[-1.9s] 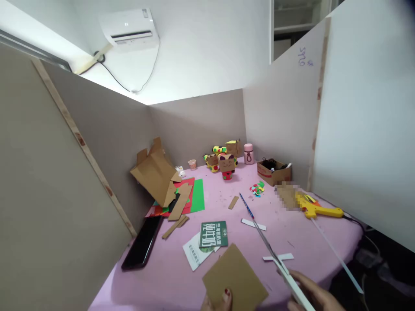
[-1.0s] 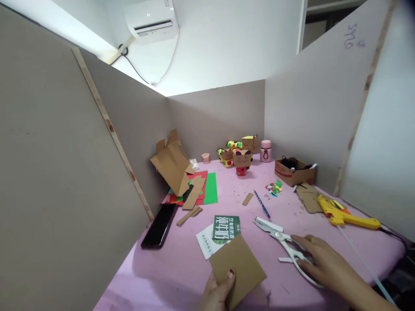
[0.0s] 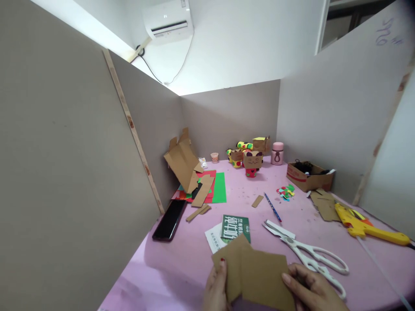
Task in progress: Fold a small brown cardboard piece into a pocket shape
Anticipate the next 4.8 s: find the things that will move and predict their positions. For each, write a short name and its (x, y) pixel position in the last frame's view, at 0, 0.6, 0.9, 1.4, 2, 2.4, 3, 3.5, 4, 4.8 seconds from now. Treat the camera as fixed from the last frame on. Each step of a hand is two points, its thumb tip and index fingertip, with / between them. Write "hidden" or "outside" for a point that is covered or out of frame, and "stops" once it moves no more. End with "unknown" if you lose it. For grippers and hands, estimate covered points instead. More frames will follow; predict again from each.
brown cardboard rectangle: (230, 261) (213, 253) (189, 244) (193, 246) (193, 247) (210, 260) (221, 261) (248, 265) (254, 256) (250, 256)
brown cardboard rectangle: (266, 279) (270, 244) (266, 245) (235, 227) (225, 208) stops
white printed card with brown back: (217, 238) (217, 238) (217, 238) (217, 238) (217, 238) (221, 232) (249, 248) (264, 243) (261, 247) (251, 247)
left hand: (223, 256)/(228, 255) (209, 248)/(204, 237) (184, 242)/(182, 234) (188, 244)/(186, 238) (190, 245)/(186, 238) (200, 276)/(197, 252) (208, 252)/(209, 245) (240, 253)/(240, 247) (244, 260)/(242, 249) (243, 265)/(246, 250)
right hand: (280, 274)/(284, 291) (284, 246)/(286, 247) (278, 244)/(281, 244) (242, 222)/(242, 227) (237, 211)/(238, 211) (234, 233)/(239, 234) (255, 250)/(265, 255) (273, 255)/(270, 260) (272, 262)/(260, 260) (264, 253)/(255, 235)

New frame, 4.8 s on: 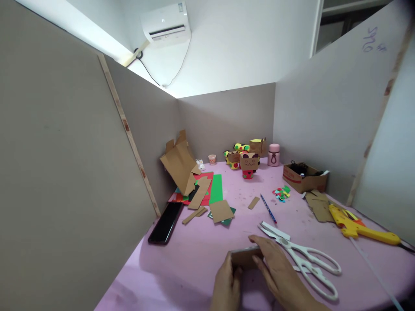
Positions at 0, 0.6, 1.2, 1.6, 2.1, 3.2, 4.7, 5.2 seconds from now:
brown cardboard rectangle: (245, 259) (244, 258) (250, 260) (247, 261) (236, 258) (242, 261) (247, 257) (241, 254)
white printed card with brown back: (244, 251) (233, 245) (263, 248) (269, 274) (267, 263) (252, 243) (257, 244) (253, 235)
left hand: (239, 269)/(242, 254) (241, 276)/(244, 257) (240, 268)/(244, 261) (229, 262)/(232, 253) (223, 253)/(226, 251) (234, 256)/(235, 249) (229, 248)/(235, 253) (235, 249)/(235, 244)
right hand: (259, 256)/(251, 238) (257, 251)/(244, 250) (267, 252)/(262, 248) (276, 251)/(274, 262) (282, 265)/(281, 266) (258, 254)/(254, 229) (257, 256)/(254, 240) (257, 252)/(250, 237)

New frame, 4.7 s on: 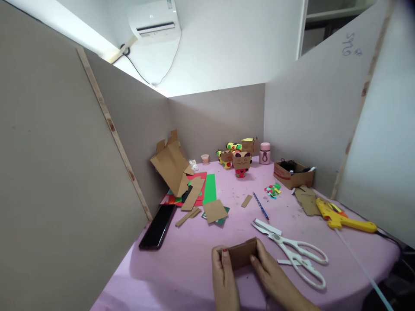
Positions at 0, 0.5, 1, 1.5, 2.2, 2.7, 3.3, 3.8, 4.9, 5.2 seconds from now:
brown cardboard rectangle: (241, 256) (235, 253) (237, 252) (241, 245) (238, 250) (240, 250) (238, 249) (244, 254) (241, 258) (242, 257)
white printed card with brown back: (249, 243) (244, 234) (247, 236) (241, 227) (238, 233) (239, 235) (237, 232) (239, 225) (242, 241) (243, 241)
left hand: (223, 248)/(229, 253) (229, 249)/(229, 244) (231, 250)/(232, 248) (229, 245)/(228, 232) (232, 252)/(229, 243) (231, 255)/(228, 243) (232, 257)/(228, 242) (235, 260)/(237, 244) (226, 244)/(223, 238) (225, 244)/(227, 240)
right hand: (251, 254)/(248, 238) (250, 250)/(243, 236) (255, 242)/(244, 230) (251, 249)/(242, 246) (251, 258)/(244, 244) (252, 258)/(245, 244) (251, 259)/(244, 243) (253, 257)/(239, 248) (252, 264)/(242, 251) (252, 264)/(242, 253)

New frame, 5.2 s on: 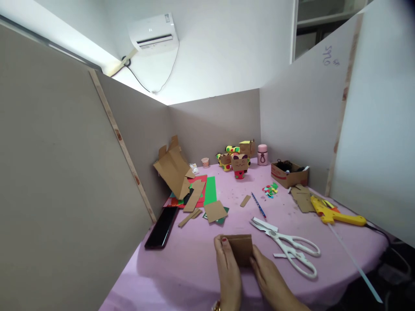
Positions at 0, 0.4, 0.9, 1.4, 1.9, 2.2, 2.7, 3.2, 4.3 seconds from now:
brown cardboard rectangle: (239, 251) (237, 251) (241, 266) (247, 260) (248, 261) (244, 246) (240, 247) stops
white printed card with brown back: (240, 237) (237, 237) (234, 236) (242, 233) (243, 230) (243, 223) (240, 233) stops
left hand: (223, 239)/(226, 237) (227, 239)/(232, 241) (237, 260)/(238, 250) unknown
right hand: (249, 257)/(239, 248) (248, 256)/(238, 248) (247, 271)/(235, 258) (255, 266)/(241, 253) (256, 266)/(241, 253) (252, 251)/(241, 241) (252, 252)/(244, 249) stops

